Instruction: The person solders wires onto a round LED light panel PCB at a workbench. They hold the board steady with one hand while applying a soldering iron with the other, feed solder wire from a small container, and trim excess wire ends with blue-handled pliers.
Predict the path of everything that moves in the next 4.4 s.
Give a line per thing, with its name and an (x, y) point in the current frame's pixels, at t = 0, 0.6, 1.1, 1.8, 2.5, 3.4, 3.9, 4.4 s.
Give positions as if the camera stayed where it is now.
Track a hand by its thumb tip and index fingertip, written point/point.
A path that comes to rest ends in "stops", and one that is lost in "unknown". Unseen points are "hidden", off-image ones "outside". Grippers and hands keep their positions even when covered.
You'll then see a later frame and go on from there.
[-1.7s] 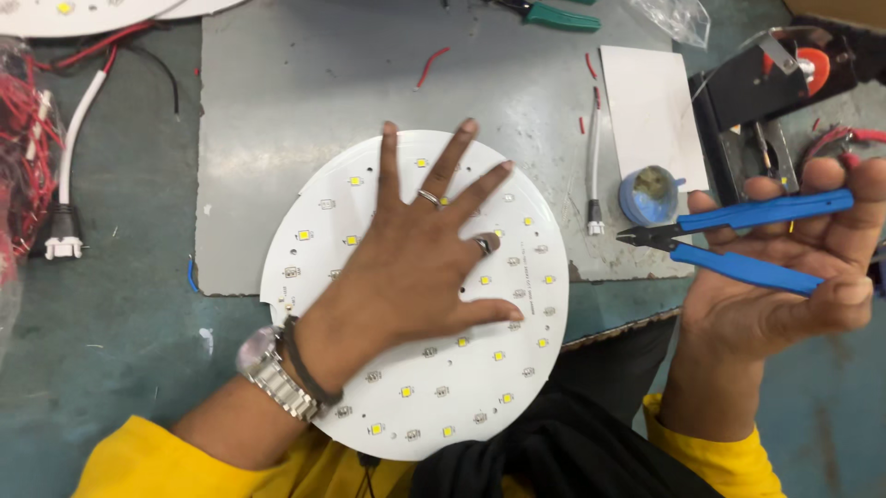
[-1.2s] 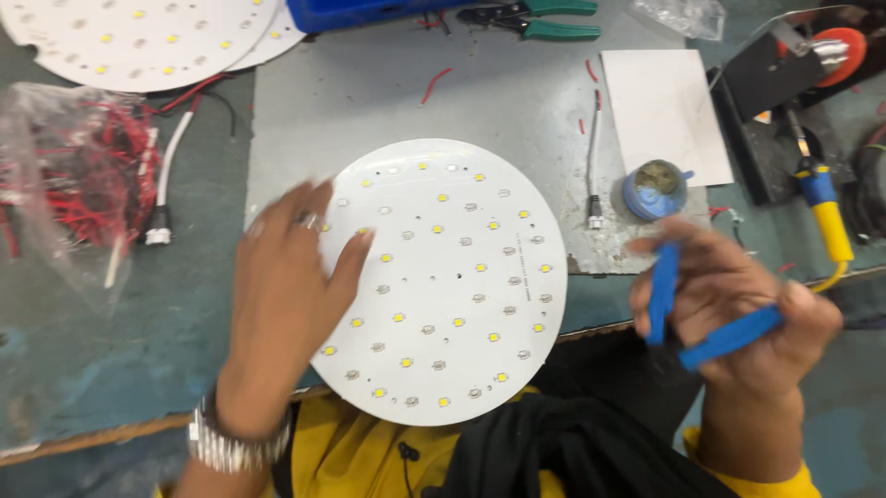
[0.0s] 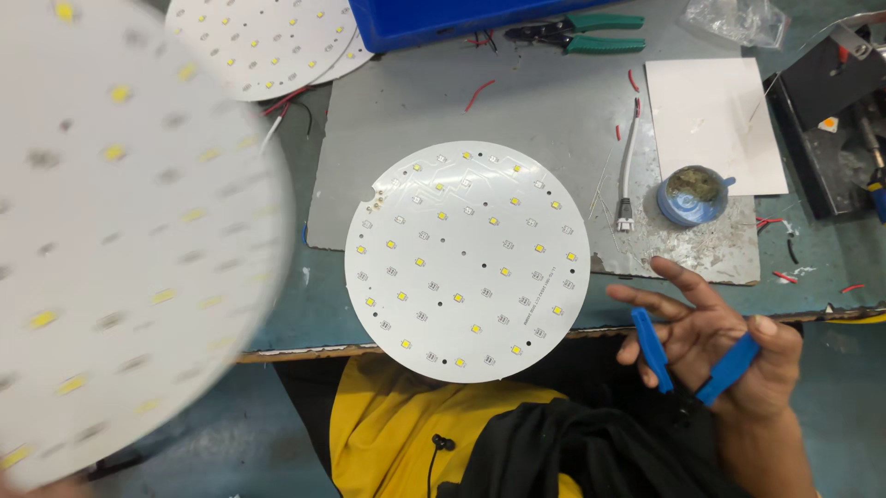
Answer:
round white LED panel: (69, 221) (300, 229) (431, 259) (465, 268) (446, 265) stops
blue-handled cutting pliers: (688, 376) (691, 152) (500, 99) (519, 115) stops
short piece of solder wire: (598, 194) (598, 194) (598, 194) (598, 194) (598, 194) (598, 194) (563, 219) (533, 430)
left hand: (78, 340)/outside (211, 138)/(181, 90) (472, 171)/(453, 144) (528, 184)/(517, 150) (555, 155)/(561, 148) (576, 171)/(578, 143) (580, 201)/(569, 194) (513, 431)/(507, 420)
right hand: (761, 321)/(649, 259) (725, 140)/(722, 51) (440, 92)/(463, 36) (543, 362)/(537, 325) (544, 368)/(547, 340) (585, 394)/(592, 376) (662, 307)/(712, 250) (559, 443)/(563, 424)

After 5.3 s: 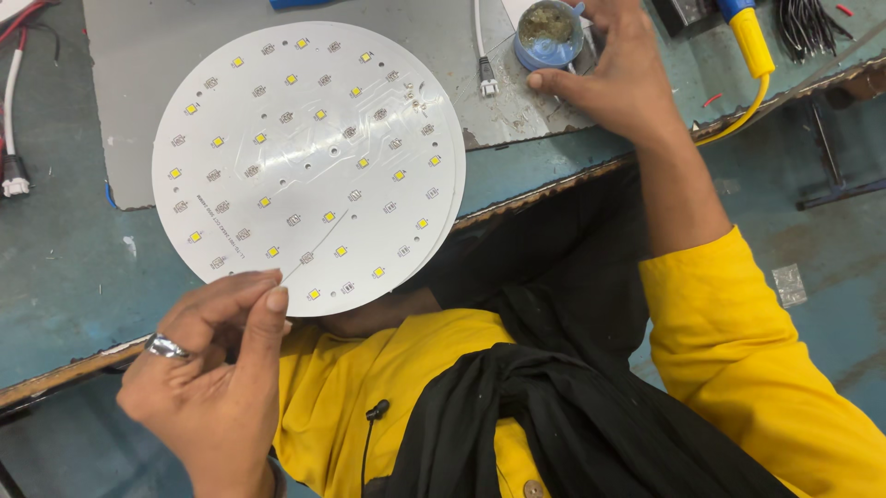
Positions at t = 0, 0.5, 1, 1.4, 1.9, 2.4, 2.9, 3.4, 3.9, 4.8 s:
small blue flux cup: (548, 36) (554, 88) (535, 138) (525, 167) (518, 175) (520, 171) (527, 162) (528, 162) (533, 156) (540, 180)
short piece of solder wire: (314, 246) (401, 205) (487, 164) (472, 178) (466, 159) (485, 144) (481, 186) (483, 197) (476, 206) (485, 206)
left hand: (274, 285)/(267, 289) (375, 225)/(357, 229) (457, 189)/(446, 192) (432, 189)/(421, 186) (433, 150)/(425, 149) (453, 135)/(445, 134) (457, 210)/(454, 212) (451, 237)/(449, 238) (439, 246)/(433, 246) (442, 222)/(437, 233)
right hand: (536, 86)/outside (528, 140)/(658, 1) (529, 189)/(647, 25) (528, 214)/(623, 36) (526, 225)/(603, 49) (527, 222)/(604, 50) (525, 215)/(622, 41) (527, 216)/(628, 43) (533, 209)/(636, 39) (544, 233)/(618, 56)

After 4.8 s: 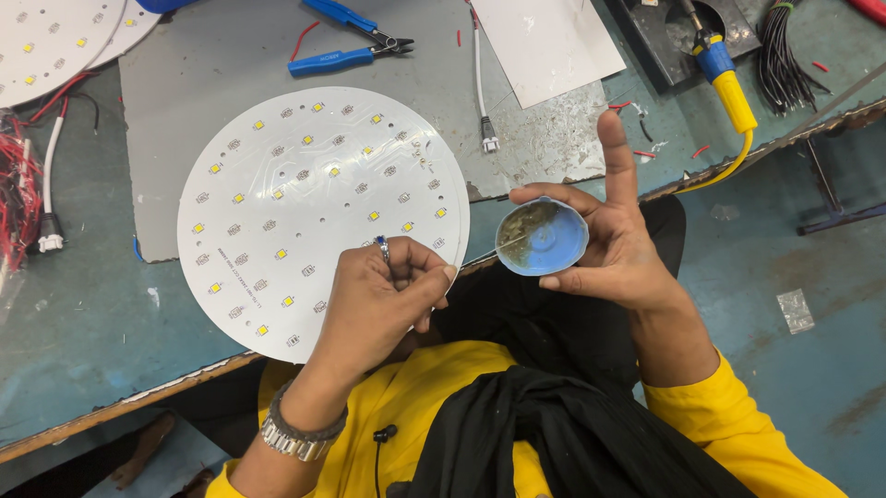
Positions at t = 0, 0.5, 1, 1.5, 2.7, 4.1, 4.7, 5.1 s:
right hand: (546, 282)/(612, 118) (554, 277)/(627, 111) (549, 290)/(609, 126) (558, 278)/(619, 123) (550, 286)/(597, 130) (558, 280)/(569, 126) (548, 289)/(556, 136) (550, 288)/(555, 129)

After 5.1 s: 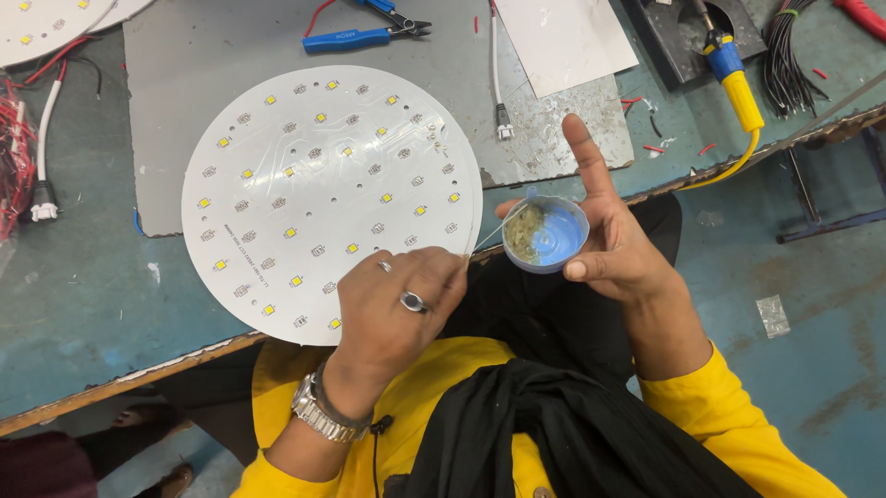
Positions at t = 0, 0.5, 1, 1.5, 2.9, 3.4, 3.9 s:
small blue flux cup: (544, 232) (552, 229) (564, 224) (550, 234) (570, 69) stops
short piece of solder wire: (497, 228) (489, 244) (487, 252) (481, 254) (236, 257) (196, 269) (315, 232)
left hand: (461, 264)/(451, 258) (459, 266)/(452, 266) (444, 273)/(442, 278) (438, 271)/(437, 280) (209, 303)/(195, 304) (179, 331)/(163, 339) (284, 278)/(274, 264)
right hand: (563, 275)/(569, 120) (572, 272)/(577, 116) (582, 267)/(592, 113) (557, 279)/(592, 119) unknown

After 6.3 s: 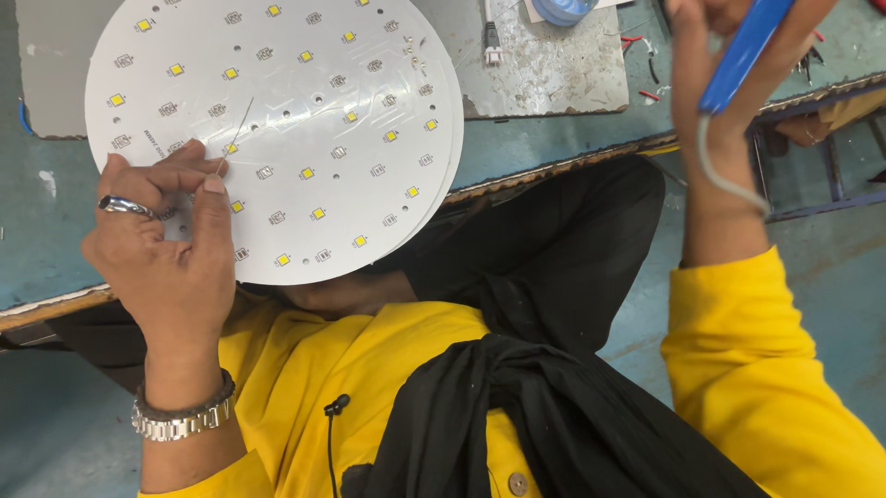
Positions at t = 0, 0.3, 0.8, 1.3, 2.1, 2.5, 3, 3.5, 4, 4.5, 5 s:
short piece of solder wire: (237, 134) (238, 136) (239, 138) (238, 152) (238, 171) (241, 171) (243, 170) (246, 168) (256, 159) (167, 155) (231, 151)
blue-handled soldering iron: (755, 28) (673, 70) (607, 76) (710, 103) (721, 139) (716, 150) (709, 160) (689, 153) (704, 139) (679, 91) (602, 78)
left hand: (206, 184)/(186, 214) (205, 193)/(197, 218) (206, 200)/(192, 225) (206, 201)/(194, 232) (211, 224)/(204, 241) (213, 223)/(206, 247) (218, 227)/(201, 241) (217, 226)/(206, 239) (226, 202)/(219, 215) (142, 192)/(122, 191) (192, 188)/(179, 188)
right hand: (680, 6)/outside (605, 80)/(667, 53) (543, 115)/(591, 85) (668, 139)/(706, 111) (739, 119)/(733, 129) (746, 137)/(757, 140) (732, 141)/(734, 150) (704, 134)/(705, 146) (743, 123)/(742, 130) (748, 101)/(702, 99) (651, 71)/(621, 82)

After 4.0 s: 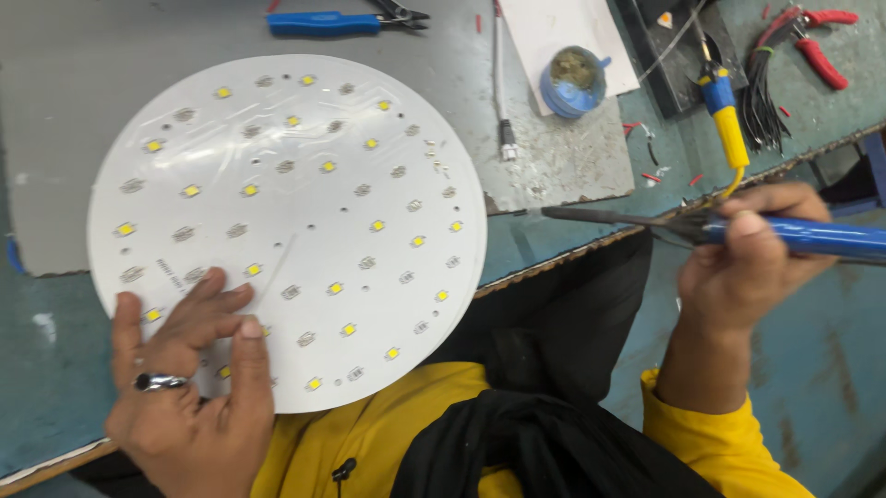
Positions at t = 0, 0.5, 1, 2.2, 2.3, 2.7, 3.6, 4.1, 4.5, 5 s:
short piece of solder wire: (275, 271) (190, 294) (258, 279) (265, 278) (267, 284) (257, 277) (286, 256) (354, 215) (396, 198) (396, 195)
blue-handled soldering iron: (713, 228) (672, 162) (616, 172) (529, 183) (550, 179) (625, 147) (649, 129) (638, 141) (632, 141) (609, 147)
left hand: (246, 323)/(240, 338) (161, 337)/(142, 342) (214, 321)/(202, 324) (233, 328)/(226, 327) (234, 333)/(226, 332) (217, 335)/(203, 339) (242, 308)/(235, 304) (314, 248)/(304, 249) (360, 228)/(354, 231) (362, 227)/(354, 236)
right hand: (752, 220)/(747, 220) (739, 179)/(694, 171) (666, 172)/(636, 177) (564, 173)/(544, 180) (592, 162)/(569, 172) (674, 136)/(651, 147) (699, 120)/(682, 135) (692, 129)/(681, 130) (684, 123)/(678, 121) (646, 129)/(644, 126)

